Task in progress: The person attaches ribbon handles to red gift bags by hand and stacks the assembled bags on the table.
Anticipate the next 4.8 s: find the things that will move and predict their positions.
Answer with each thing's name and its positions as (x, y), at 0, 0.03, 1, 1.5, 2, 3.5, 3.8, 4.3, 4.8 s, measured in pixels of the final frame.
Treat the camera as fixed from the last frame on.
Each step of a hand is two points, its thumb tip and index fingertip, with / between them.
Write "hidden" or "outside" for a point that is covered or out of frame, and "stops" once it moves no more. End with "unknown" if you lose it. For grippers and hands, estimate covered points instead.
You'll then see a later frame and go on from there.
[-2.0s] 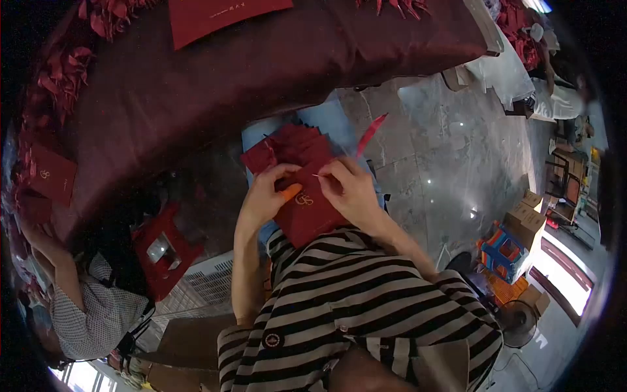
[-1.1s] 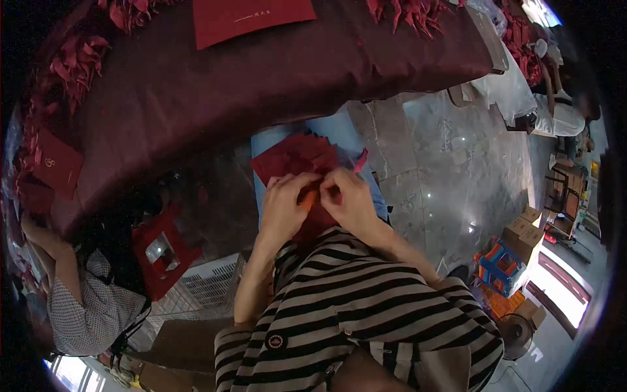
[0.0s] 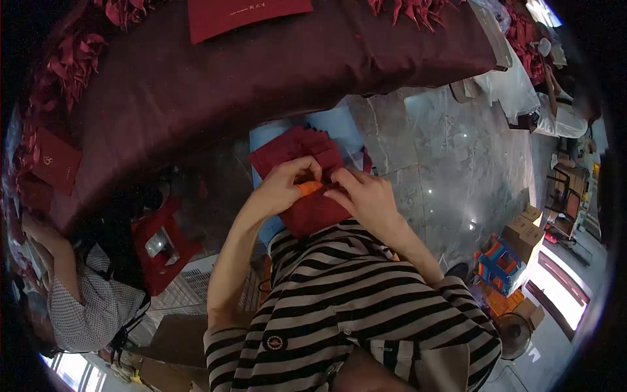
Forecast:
red gift bag with gold logo: (312, 204) (313, 204) (315, 200) (319, 200) (309, 204) (307, 206) (308, 207) (311, 205) (326, 200)
red satin ribbon handle: (366, 162) (366, 162) (382, 203) (382, 177) (329, 170) (326, 170) (327, 172) (329, 167) (333, 190)
left hand: (315, 187)/(316, 179) (316, 186)/(317, 177) (291, 159)/(284, 147) (303, 189)/(309, 170) (296, 203)/(303, 176) (292, 202)/(291, 179) (292, 207)/(293, 184) (296, 203)/(296, 184) (316, 202)/(310, 186)
right hand: (330, 194)/(338, 181) (329, 194)/(338, 182) (444, 263)/(406, 250) (437, 169)/(426, 166) (312, 191)/(318, 186) (300, 193)/(307, 190) (303, 194)/(309, 191) (303, 196)/(310, 186) (309, 157)/(310, 142)

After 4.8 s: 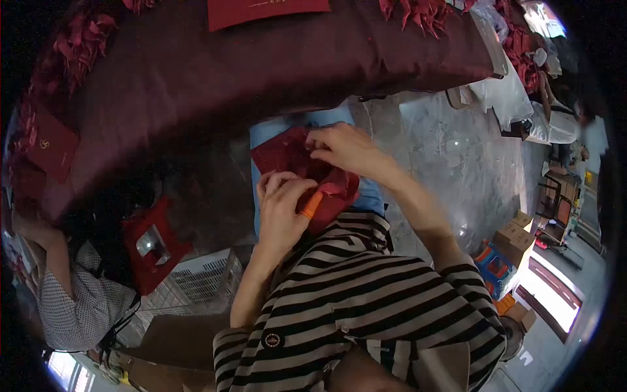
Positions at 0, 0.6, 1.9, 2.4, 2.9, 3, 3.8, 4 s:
red gift bag with gold logo: (326, 198) (328, 200) (253, 4) outside stops
red gift bag with gold logo: hidden hidden (338, 181) (338, 181) (327, 186) (328, 189) (322, 198) (321, 198)
red satin ribbon handle: (334, 187) (349, 205) outside outside stops
red satin ribbon handle: hidden hidden hidden hidden (519, 77) (513, 119) (368, 161) (364, 155)
left hand: (317, 199)/(312, 183) (328, 204)/(315, 184) outside (277, 102)/(292, 81) (327, 171)/(322, 150) (327, 174)/(323, 153) (319, 179)/(317, 165) (315, 179)/(313, 167)
right hand: (311, 155)/(312, 140) (337, 197)/(329, 194) (405, 105)/(399, 98) (380, 19)/(371, 10) (579, 191)/(584, 179) (545, 171)/(544, 151) (335, 178)/(340, 173) (331, 177)/(337, 169)

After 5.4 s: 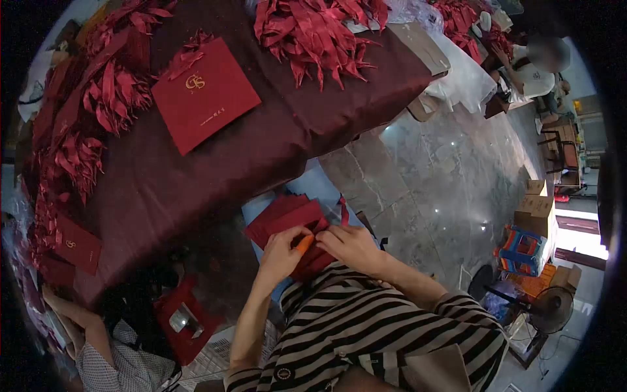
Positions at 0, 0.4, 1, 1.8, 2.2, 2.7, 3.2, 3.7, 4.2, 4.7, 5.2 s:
red gift bag with gold logo: (312, 251) (312, 247) (313, 248) (312, 247) (300, 254) (300, 256) (304, 255) (311, 249) (315, 255) (326, 253) (316, 266)
red satin ribbon handle: (344, 213) (336, 240) (362, 215) (344, 219) (314, 219) (316, 220) (311, 214) (322, 241) (333, 250) (333, 197) (300, 229)
left hand: (306, 240)/(308, 235) (281, 229)/(285, 215) (299, 223)/(296, 208) (294, 249)/(294, 228) (288, 251)/(284, 234) (291, 252)/(289, 234) (291, 254)/(290, 239) (305, 249)/(303, 241) (318, 256)/(292, 236) (316, 267)/(318, 251) (264, 248)/(305, 234)
right hand: (320, 245)/(321, 237) (344, 260)/(328, 230) (425, 229)/(402, 199) (401, 187)/(395, 189) (300, 247)/(302, 241) (297, 245)/(300, 242) (299, 243)/(303, 233) (297, 218)/(294, 210) (319, 242)/(319, 237) (342, 175)/(336, 176) (327, 81)/(313, 73)

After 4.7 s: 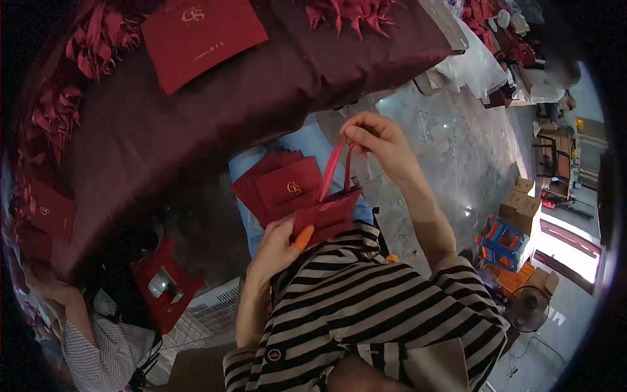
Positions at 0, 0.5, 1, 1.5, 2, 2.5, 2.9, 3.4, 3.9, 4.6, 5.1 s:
red gift bag with gold logo: (324, 218) (314, 231) (337, 218) (300, 205) (292, 218) (292, 218) (295, 219) (297, 218) (297, 219) (298, 211) (301, 212)
red satin ribbon handle: (337, 155) (298, 187) (291, 185) (278, 167) (249, 184) (248, 184) hidden hidden hidden hidden hidden
red satin ribbon handle: hidden hidden outside (348, 68) (329, 161) (328, 160) (330, 161) (331, 160) (334, 169) (352, 179) (355, 174)
left hand: (310, 232)/(313, 214) (255, 207)/(303, 193) (329, 231)/(348, 199) (288, 198)/(286, 180) (285, 198)/(287, 182) (287, 198)/(288, 182) (285, 200)/(284, 181) (289, 201)/(292, 189) (291, 197)/(292, 193) (268, 170)/(268, 166) (285, 201)/(284, 181)
right hand: (350, 131)/(342, 133) (346, 29)/(333, 19) (355, 26)/(351, 15) (360, 163)/(355, 155) (304, 193)/(306, 187) (302, 196)/(304, 191) (299, 195)/(302, 188) (307, 203)/(309, 187) (315, 215)/(316, 195) (443, 206)/(410, 173) (405, 151)/(392, 154)

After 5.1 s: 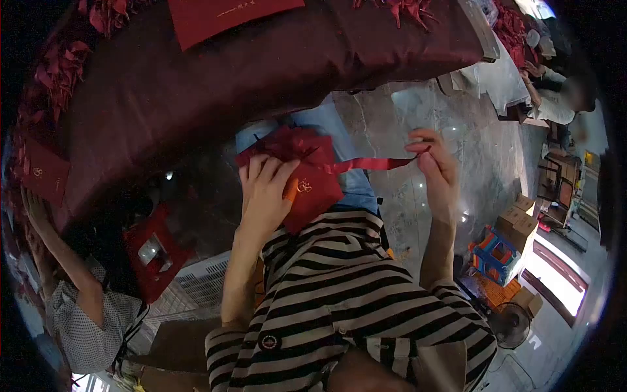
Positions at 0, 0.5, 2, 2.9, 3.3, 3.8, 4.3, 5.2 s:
red gift bag with gold logo: (308, 195) (294, 200) (307, 201) (314, 204) (330, 206) (336, 214) outside (226, 5)
red satin ribbon handle: (370, 164) (313, 162) (321, 195) (333, 214) (341, 224) (348, 200) outside outside
left hand: (291, 181)/(293, 160) (278, 203)/(281, 179) (303, 196)/(296, 181) (315, 209)/(291, 169) (315, 218)/(316, 189) (307, 226)/(309, 187) (204, 36)/outside (315, 156)/(310, 132)
right hand: (426, 149)/(412, 149) (300, 190)/(302, 183) (294, 160)/(293, 148) (322, 193)/(319, 188) (338, 190)/(339, 184) (378, 112)/(368, 111) (374, 5)/outside (512, 170)/(511, 158)

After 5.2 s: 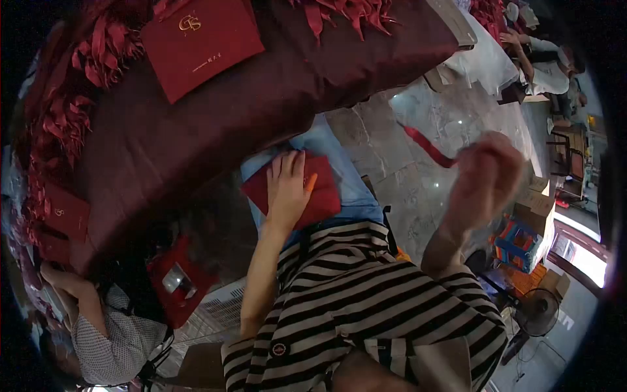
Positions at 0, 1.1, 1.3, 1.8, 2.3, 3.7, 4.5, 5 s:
red gift bag with gold logo: (309, 193) (310, 210) (312, 209) (315, 211) (311, 212) (313, 203) (298, 213) (301, 212)
red satin ribbon handle: (433, 151) (345, 170) (348, 168) (347, 168) (346, 175) (368, 170) (325, 182) (326, 179)
left hand: (314, 175)/(305, 153) (303, 193)/(300, 181) (300, 194)/(297, 182) (307, 209)/(309, 197) (310, 206)/(309, 198) (293, 206)/(298, 185) (283, 206)/(279, 191) (285, 212)/(285, 198)
right hand: (494, 155)/(490, 143) (315, 189)/(319, 183) (317, 190)/(320, 185) (322, 197)/(325, 185) (322, 214)/(326, 200) (431, 143)/(422, 141) (296, 205)/(302, 201) (297, 205)/(303, 200)

